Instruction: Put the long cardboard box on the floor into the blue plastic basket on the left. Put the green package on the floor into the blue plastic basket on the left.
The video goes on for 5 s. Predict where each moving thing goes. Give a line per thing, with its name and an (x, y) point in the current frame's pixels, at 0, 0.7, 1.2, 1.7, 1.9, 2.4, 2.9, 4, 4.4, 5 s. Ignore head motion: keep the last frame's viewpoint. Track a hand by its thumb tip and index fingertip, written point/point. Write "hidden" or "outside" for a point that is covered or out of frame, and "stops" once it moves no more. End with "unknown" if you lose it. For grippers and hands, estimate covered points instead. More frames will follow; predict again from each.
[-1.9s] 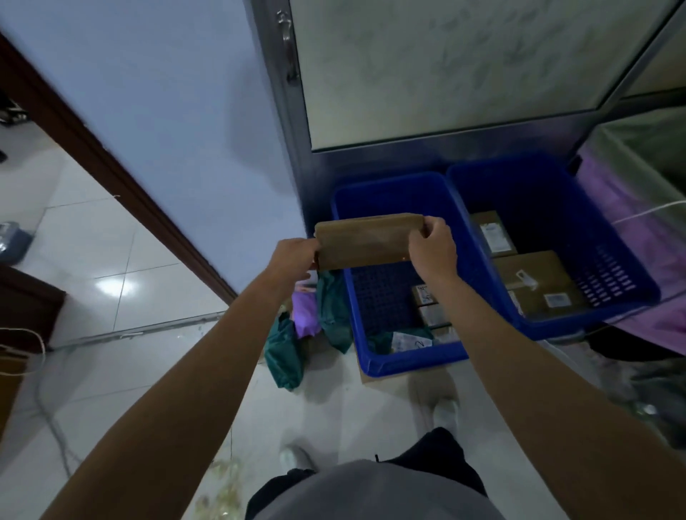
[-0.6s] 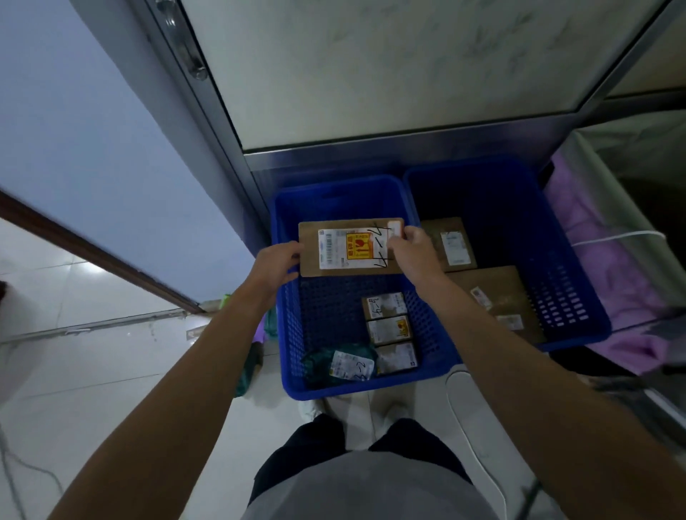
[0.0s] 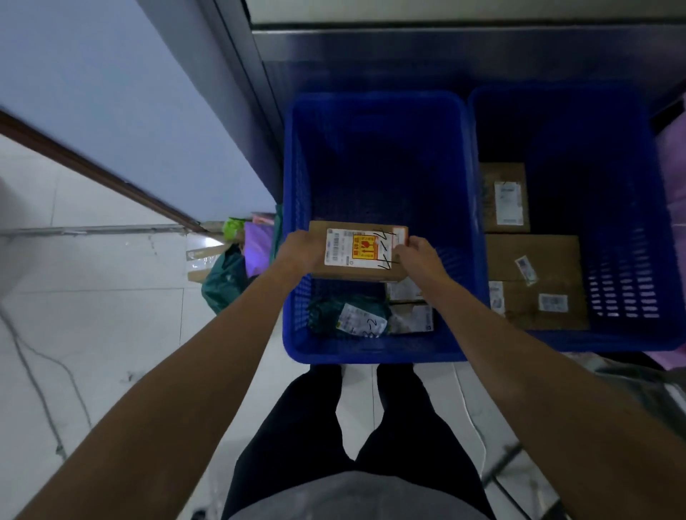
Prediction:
long cardboard box: (358, 251) (347, 269) (346, 279) stops
small green package marked -4: (225, 281) (225, 281) (225, 281) (225, 281) (225, 281) (225, 281) (225, 281) (225, 281) (221, 285) (212, 290)
left hand: (319, 241)/(319, 251) (333, 276)/(332, 261) (336, 293)/(319, 274) (328, 294)/(317, 275) (325, 292)/(317, 274) (343, 291)/(335, 281) (315, 285)/(306, 282) (187, 306)/(188, 306) (213, 301)/(210, 298) (194, 306)/(203, 290)
right hand: (395, 248)/(402, 241) (368, 268)/(375, 257) (364, 286)/(370, 272) (364, 294)/(371, 283) (364, 295)/(370, 281) (363, 284)/(373, 280) (349, 295)/(357, 306) (223, 316)/(235, 312) (218, 294)/(221, 270) (213, 277)/(217, 269)

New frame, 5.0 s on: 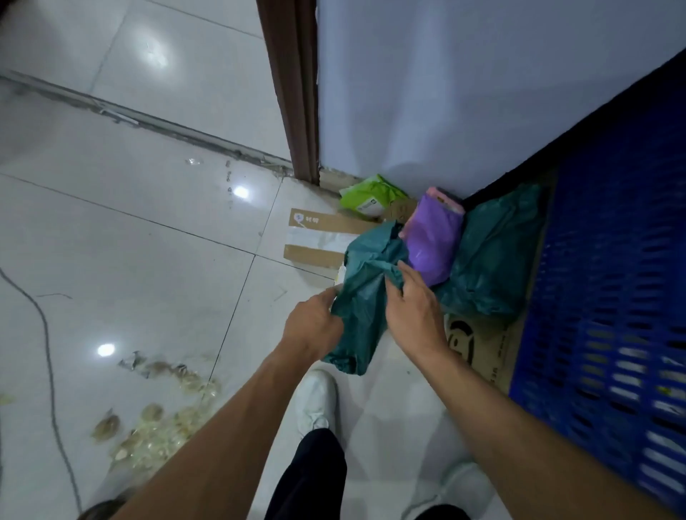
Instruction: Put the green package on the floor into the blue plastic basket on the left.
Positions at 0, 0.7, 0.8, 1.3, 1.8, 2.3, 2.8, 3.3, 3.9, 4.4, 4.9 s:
small green package marked -4: (366, 295) hidden hidden hidden hidden hidden outside outside (671, 296) (670, 299) (678, 299)

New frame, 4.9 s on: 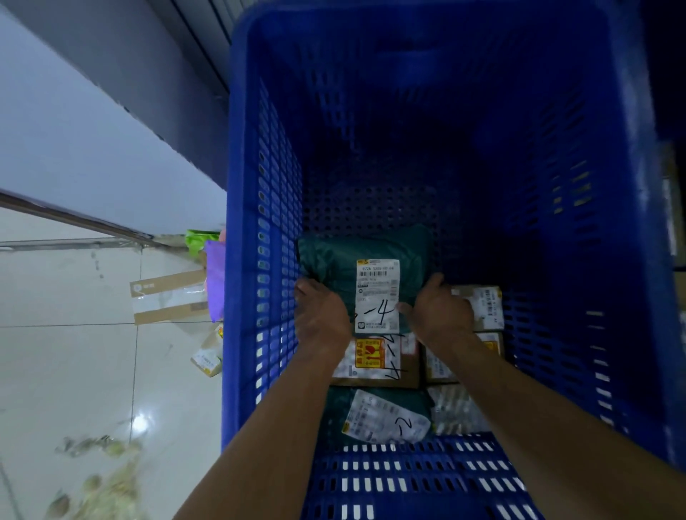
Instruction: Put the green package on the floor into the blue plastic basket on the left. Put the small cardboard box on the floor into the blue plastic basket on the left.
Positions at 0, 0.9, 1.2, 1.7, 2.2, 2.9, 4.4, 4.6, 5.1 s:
small green package marked -4: (366, 279) (364, 297) stops
small cardboard box: (209, 352) (209, 352) (209, 352) (209, 352) (209, 352) (209, 352) (74, 390) outside outside
left hand: (340, 312)/(300, 278) (264, 425)/(292, 318) outside/(177, 349) outside outside (82, 411)/(99, 397) outside/(24, 398) outside unknown
right hand: (398, 301)/(437, 279) (480, 371)/(548, 486) unknown

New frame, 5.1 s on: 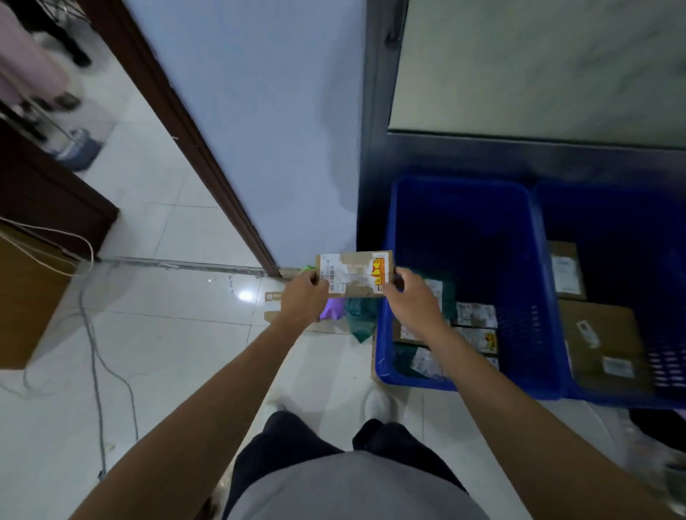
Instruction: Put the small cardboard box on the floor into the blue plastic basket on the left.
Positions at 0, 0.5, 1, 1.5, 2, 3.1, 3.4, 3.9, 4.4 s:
small cardboard box: (355, 274) (407, 271) (470, 290) (538, 300) (525, 319) (479, 366) stops
left hand: (320, 282)/(327, 286) (378, 276)/(378, 262) (434, 288)/(442, 280) (513, 304)/(511, 305) (496, 315)/(496, 325) (468, 361)/(462, 367) (463, 359)/(460, 364) (478, 332)/(468, 341) (508, 336)/(497, 343)
right hand: (384, 279)/(388, 269) (438, 290)/(442, 282) (516, 323)/(516, 304) (576, 306)/(573, 310) (551, 311)/(546, 287) (501, 360)/(495, 350) (495, 368)/(487, 346) unknown

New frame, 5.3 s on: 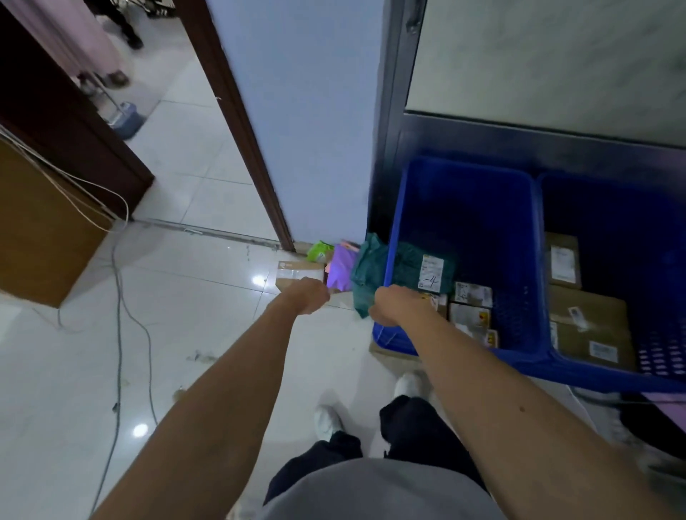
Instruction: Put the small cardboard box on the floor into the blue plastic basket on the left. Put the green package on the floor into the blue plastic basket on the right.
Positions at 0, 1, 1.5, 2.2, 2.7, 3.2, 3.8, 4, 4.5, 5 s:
large green package: (369, 272) (369, 272) (369, 272) (371, 262) (362, 269) (348, 245) (359, 204) (387, 190) (478, 198) (541, 246)
left hand: (322, 295)/(322, 296) (341, 271)/(344, 276) (340, 274)/(344, 277) (361, 266)/(355, 280) (353, 271)/(350, 277) (338, 241)/(338, 247) (359, 161)/(353, 161) (387, 130)/(388, 140) (488, 115)/(485, 136) (604, 174)/(583, 186)
right hand: (383, 306)/(387, 305) (345, 278)/(347, 289) (361, 283)/(359, 292) (368, 280)/(367, 287) (353, 273)/(348, 279) (342, 240)/(339, 249) (402, 185)/(416, 198) (448, 170)/(476, 176) (584, 173)/(589, 192) outside/(661, 275)

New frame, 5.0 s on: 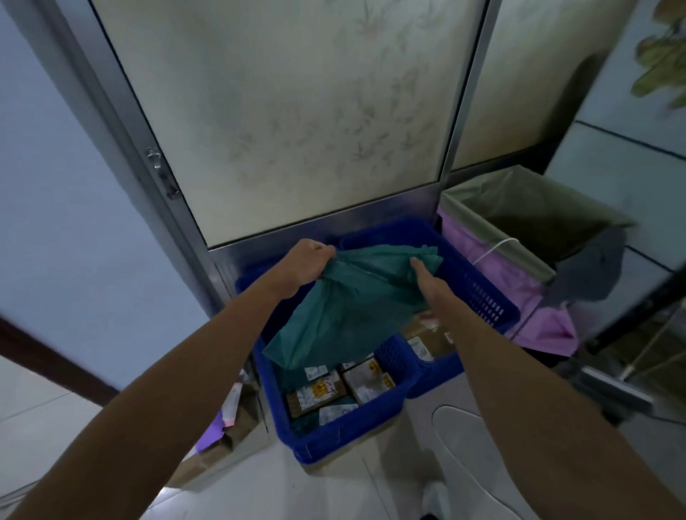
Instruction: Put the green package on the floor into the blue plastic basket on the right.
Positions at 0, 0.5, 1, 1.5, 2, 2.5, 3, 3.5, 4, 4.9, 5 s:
large green package: (352, 303) (437, 274) (450, 270) (452, 253) (442, 227) (441, 232) (448, 271) (448, 306) (444, 320) (462, 300) (462, 300)
left hand: (335, 253)/(331, 265) (421, 238)/(417, 249) (448, 243)/(443, 254) (433, 236)/(435, 252) (420, 230)/(419, 254) (403, 237)/(395, 251) (414, 285)/(414, 289) (435, 313)/(417, 329) (430, 330)/(410, 352) (446, 300)/(413, 304) (445, 300)/(411, 306)
right hand: (413, 254)/(421, 283) (457, 244)/(459, 280) (472, 255)/(466, 276) (469, 226)/(492, 255) (466, 202)/(465, 206) (463, 200)/(457, 211) (464, 249)/(461, 252) (462, 283)/(460, 295) (463, 306)/(464, 307) (466, 278)/(468, 285) (467, 281)/(469, 289)

